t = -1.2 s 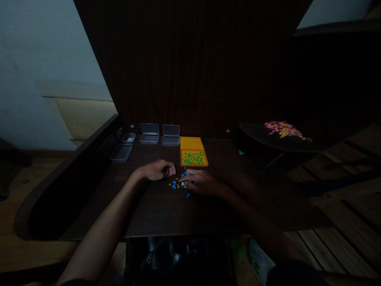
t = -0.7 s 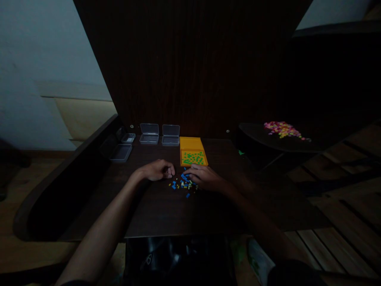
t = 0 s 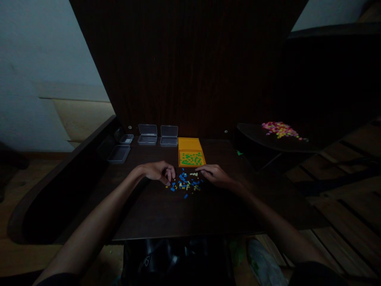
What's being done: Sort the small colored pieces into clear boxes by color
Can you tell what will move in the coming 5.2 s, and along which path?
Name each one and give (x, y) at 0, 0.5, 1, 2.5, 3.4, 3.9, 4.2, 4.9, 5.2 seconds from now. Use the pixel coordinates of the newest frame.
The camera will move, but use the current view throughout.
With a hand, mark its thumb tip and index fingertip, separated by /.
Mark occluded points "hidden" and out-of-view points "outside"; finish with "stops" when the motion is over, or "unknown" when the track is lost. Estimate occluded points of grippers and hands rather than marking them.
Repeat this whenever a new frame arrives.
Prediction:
left hand: (170, 188)/(174, 181) (172, 185)/(172, 181) (176, 178)/(176, 174) (179, 167)/(184, 168) (173, 161)/(178, 160) (172, 159)/(176, 159) (172, 160)/(177, 159) (175, 169)/(174, 170) (179, 184)/(171, 177)
right hand: (202, 172)/(195, 171) (203, 173)/(197, 172) (200, 177)/(196, 175) (193, 186)/(191, 184) (200, 160)/(199, 163) (192, 152)/(192, 154) (192, 152)/(192, 155) (205, 168)/(200, 168) (200, 174)/(195, 174)

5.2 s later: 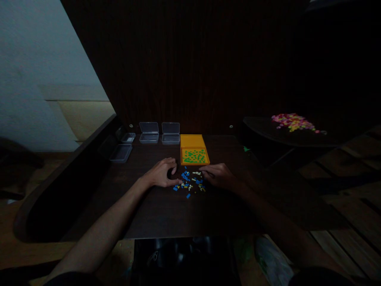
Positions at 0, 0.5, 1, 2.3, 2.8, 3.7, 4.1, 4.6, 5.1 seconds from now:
yellow hinged box with green pieces: (194, 150) (194, 150) (194, 150) (194, 150) (194, 150) (194, 150) (194, 149) (195, 142) (195, 138)
left hand: (182, 183)/(174, 176) (182, 176)/(174, 176) (179, 170)/(177, 173) (181, 173)/(183, 173) (180, 166)/(183, 163) (182, 166)/(184, 162) (182, 165)/(185, 162) (184, 159)/(186, 158) (184, 153)/(185, 152)
right hand: (203, 172)/(198, 172) (205, 174)/(198, 173) (205, 174)/(199, 172) (203, 173)/(197, 173) (202, 173)/(197, 172) (203, 144)/(204, 144) (204, 145)/(204, 143) (205, 138)/(205, 137) (204, 135)/(204, 134)

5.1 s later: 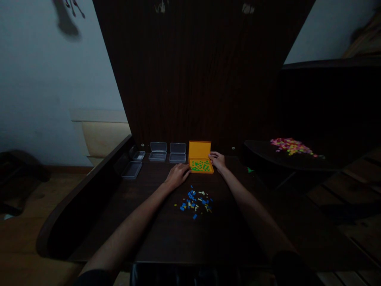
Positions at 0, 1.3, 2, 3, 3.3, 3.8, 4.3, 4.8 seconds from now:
clear hinged plastic box: (177, 153) (189, 162) (197, 171) (188, 165) (189, 165) (193, 166) (193, 167) (193, 169)
left hand: (191, 172)/(191, 170) (181, 177)/(189, 173) (193, 185)/(190, 167) (188, 179)/(184, 163) (188, 178)/(184, 162) (191, 179)/(189, 163) (191, 181)/(189, 164) (191, 183)/(188, 166)
right hand: (208, 155)/(209, 154) (208, 173)/(205, 170) (206, 174)/(204, 173) (212, 196)/(209, 195) (212, 197)/(211, 195) (211, 194)/(210, 192) stops

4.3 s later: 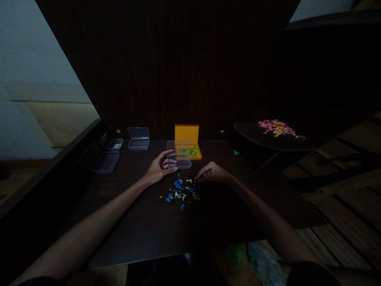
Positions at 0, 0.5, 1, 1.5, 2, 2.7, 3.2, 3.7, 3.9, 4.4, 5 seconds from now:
right hand: (198, 183)/(195, 180) (199, 183)/(195, 180) (198, 181)/(195, 177) (199, 180)/(196, 178) (198, 181)/(196, 181) (198, 186)/(196, 183) (201, 180)/(200, 180) (194, 162)/(194, 162) (186, 161)/(185, 159) (185, 162)/(183, 160) (184, 162)/(183, 163)

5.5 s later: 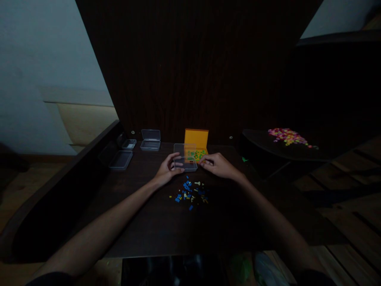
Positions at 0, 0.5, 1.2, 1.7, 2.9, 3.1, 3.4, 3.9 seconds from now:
right hand: (202, 165)/(199, 166) (201, 184)/(200, 184) (202, 187)/(199, 186) (202, 188)/(202, 189) (188, 165)/(184, 164) (187, 165)/(183, 165) (190, 161)/(186, 161) (190, 162)/(185, 163)

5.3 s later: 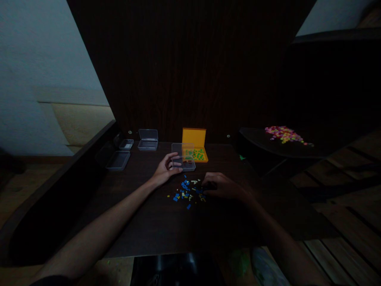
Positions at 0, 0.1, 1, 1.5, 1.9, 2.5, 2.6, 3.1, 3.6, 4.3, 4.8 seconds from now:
right hand: (205, 193)/(202, 188) (204, 192)/(202, 187) (204, 185)/(198, 180) (201, 182)/(199, 182) (200, 182)/(199, 182) (202, 179)/(201, 181) (202, 178)/(201, 181) (203, 178)/(201, 180) (190, 161)/(189, 162) (188, 164)/(187, 166) (190, 165)/(188, 166)

